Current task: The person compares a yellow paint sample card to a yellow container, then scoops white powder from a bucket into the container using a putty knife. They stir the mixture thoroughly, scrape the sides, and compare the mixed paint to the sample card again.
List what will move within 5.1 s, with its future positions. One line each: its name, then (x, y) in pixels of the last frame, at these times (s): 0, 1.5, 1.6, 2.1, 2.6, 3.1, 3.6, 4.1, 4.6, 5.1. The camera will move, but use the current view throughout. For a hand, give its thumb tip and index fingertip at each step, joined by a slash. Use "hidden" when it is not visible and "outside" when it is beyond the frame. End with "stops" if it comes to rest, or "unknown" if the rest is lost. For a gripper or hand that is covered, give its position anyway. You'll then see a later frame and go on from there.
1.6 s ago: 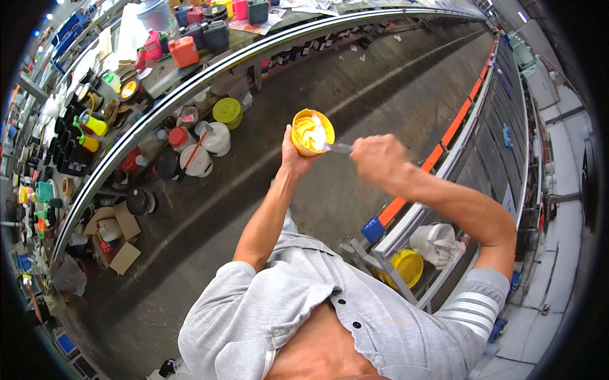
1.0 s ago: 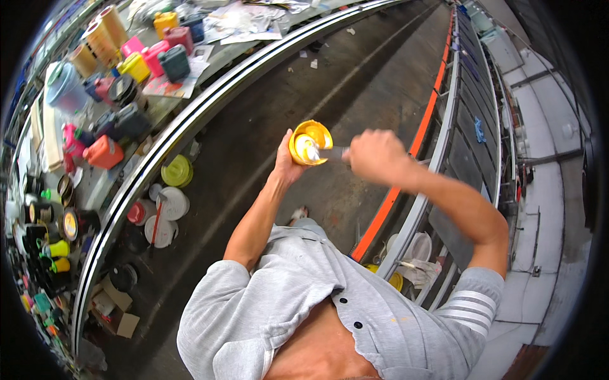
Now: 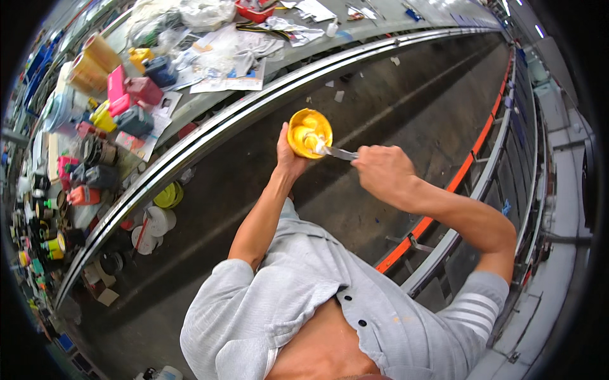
yellow paint container: (310, 134) (330, 81) (320, 75) (307, 79) (313, 91) (297, 81) (291, 82) (284, 82) (279, 78) (264, 80)
metal putty knife: (343, 154) (364, 60) (355, 73) (342, 68) (320, 55) (327, 61) (321, 77) (319, 72) (312, 81) (293, 84)
left hand: (286, 123)/(309, 118) (309, 69)/(328, 66) (297, 68)/(314, 62) (283, 72)/(304, 67) (290, 77)/(310, 75) (271, 76)/(291, 67) (268, 82)/(283, 71) (260, 77)/(279, 68) (252, 75)/(271, 66) (237, 79)/(254, 68)
right hand: (359, 166)/(370, 168) (379, 59)/(390, 62) (369, 78)/(378, 76) (356, 70)/(370, 70) (342, 45)/(341, 43) (341, 63)/(357, 63) (336, 75)/(348, 78) (333, 74)/(344, 76) (327, 84)/(340, 86) (310, 85)/(322, 87)

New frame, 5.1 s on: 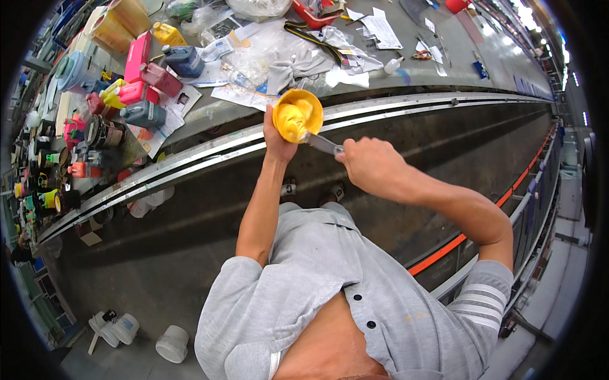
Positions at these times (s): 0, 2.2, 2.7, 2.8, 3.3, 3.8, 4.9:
yellow paint container: (297, 116) (317, 132) (335, 131) (334, 122) (314, 125) (293, 125) (318, 122)
metal putty knife: (325, 144) (354, 132) (379, 142) (363, 155) (345, 156) (326, 154) (365, 130)
left hand: (266, 105)/(290, 97) (302, 113)/(326, 116) (312, 114)/(337, 114) (307, 110)/(334, 108) (285, 112)/(311, 106) (263, 117)/(287, 106) (292, 107)/(319, 103)
right hand: (342, 157)/(356, 159) (377, 144)/(382, 140) (393, 150)/(404, 161) (379, 170)/(389, 173) (361, 172)/(371, 173) (344, 162)/(359, 166) (383, 140)/(391, 147)

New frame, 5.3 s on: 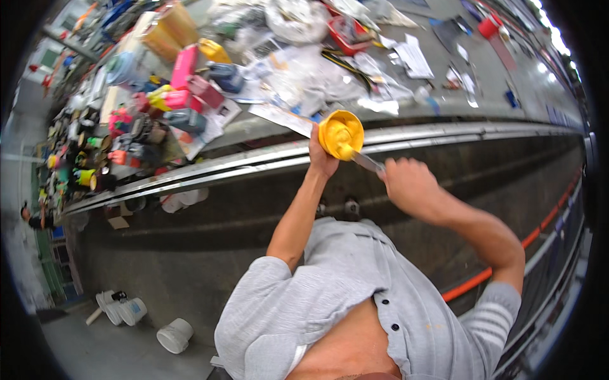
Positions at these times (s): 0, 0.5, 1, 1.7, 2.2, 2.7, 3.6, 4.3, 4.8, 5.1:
yellow paint container: (341, 135) (353, 150) (357, 144) (348, 147) (347, 145) (351, 148) (350, 139) (352, 152) (351, 154) (348, 144)
metal putty knife: (368, 163) (385, 131) (374, 145) (390, 157) (393, 149) (392, 155) (391, 148) (396, 145) (387, 160) (391, 163)
left hand: (312, 124)/(335, 118) (333, 131)/(356, 130) (335, 131)/(357, 129) (326, 131)/(350, 128) (326, 128)/(351, 126) (332, 128)/(357, 131) (324, 128)/(345, 121) (336, 133)/(356, 133) (331, 139)/(349, 138) (334, 129)/(353, 128)
right hand: (384, 174)/(397, 175) (409, 137)/(414, 137) (398, 154)/(402, 149) (406, 168)/(415, 172) (401, 172)/(411, 177) (407, 166)/(417, 175) (415, 167)/(420, 168) (420, 164)/(421, 162) (383, 200)/(391, 201) (399, 190)/(403, 191)

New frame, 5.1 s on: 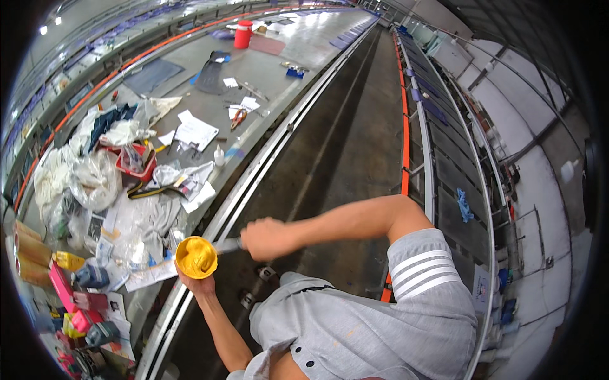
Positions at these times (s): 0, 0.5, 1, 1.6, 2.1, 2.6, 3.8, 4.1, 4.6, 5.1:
yellow paint container: (196, 257) (189, 254) (189, 261) (195, 265) (191, 266) (184, 268) (189, 273) (182, 286) (167, 284) (164, 242)
metal putty knife: (228, 245) (225, 244) (222, 258) (212, 260) (204, 261) (197, 249) (205, 264) (202, 272) (183, 258) (168, 207)
left hand: (177, 259)/(187, 243) (168, 260)/(177, 244) (167, 268)/(178, 249) (171, 274)/(178, 256) (171, 277)/(176, 259) (165, 278)/(167, 260) (165, 282)/(174, 263) (161, 294)/(167, 275) (149, 294)/(154, 275) (148, 255)/(150, 240)
right hand: (254, 254)/(258, 250) (246, 243)/(257, 245) (236, 256)/(249, 252) (227, 255)/(245, 251) (220, 256)/(233, 250) (221, 243)/(222, 238) (222, 264)/(236, 258) (215, 276)/(229, 267) (196, 252)/(207, 248) (177, 197)/(189, 189)

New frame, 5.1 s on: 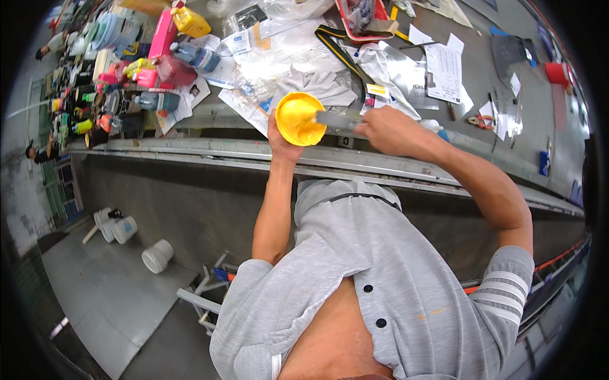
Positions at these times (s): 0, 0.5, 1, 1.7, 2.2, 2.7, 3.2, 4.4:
yellow paint container: (301, 119) (301, 117) (312, 119) (276, 139) (267, 147) (269, 138) (279, 136) (284, 135)
metal putty knife: (339, 121) (344, 129) (323, 165) (299, 165) (303, 149) (301, 141) (252, 139) (301, 148)
left hand: (273, 109)/(292, 99) (277, 109)/(295, 98) (281, 123)/(297, 105) (251, 142)/(263, 126) (239, 146)/(257, 130) (239, 137)/(258, 120) (249, 135)/(264, 119) (252, 136)/(269, 119)
right hand: (357, 131)/(376, 138) (376, 134)/(378, 126) (332, 163)/(337, 183) (317, 170)/(329, 169) (320, 165)/(332, 158) (319, 150)/(336, 150) (262, 123)/(265, 117) (323, 155)/(340, 158)

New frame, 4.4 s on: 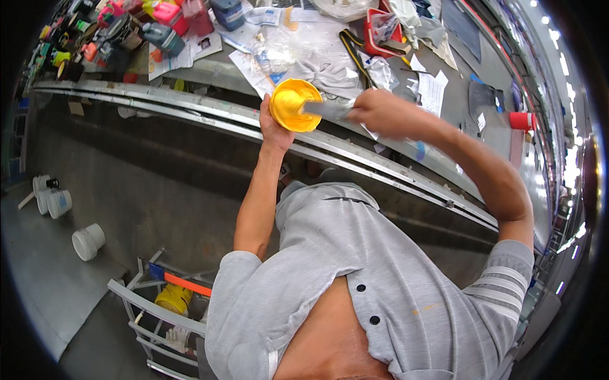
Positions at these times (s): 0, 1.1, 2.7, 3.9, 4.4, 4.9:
yellow paint container: (296, 105) (278, 90) (243, 57) (283, 108) (280, 102) (261, 85)
metal putty knife: (329, 110) (320, 86) (324, 71) (332, 89) (353, 89) (320, 113)
left hand: (264, 96)/(286, 86) (245, 98)/(261, 76) (223, 60)/(245, 41) (249, 99)/(268, 86) (250, 97)/(272, 82) (247, 88)/(264, 69)
right hand: (352, 120)/(363, 129) (349, 104)/(351, 93) (348, 117)/(335, 117) (371, 99)/(371, 99) (396, 100)/(390, 91) (370, 142)/(356, 124)

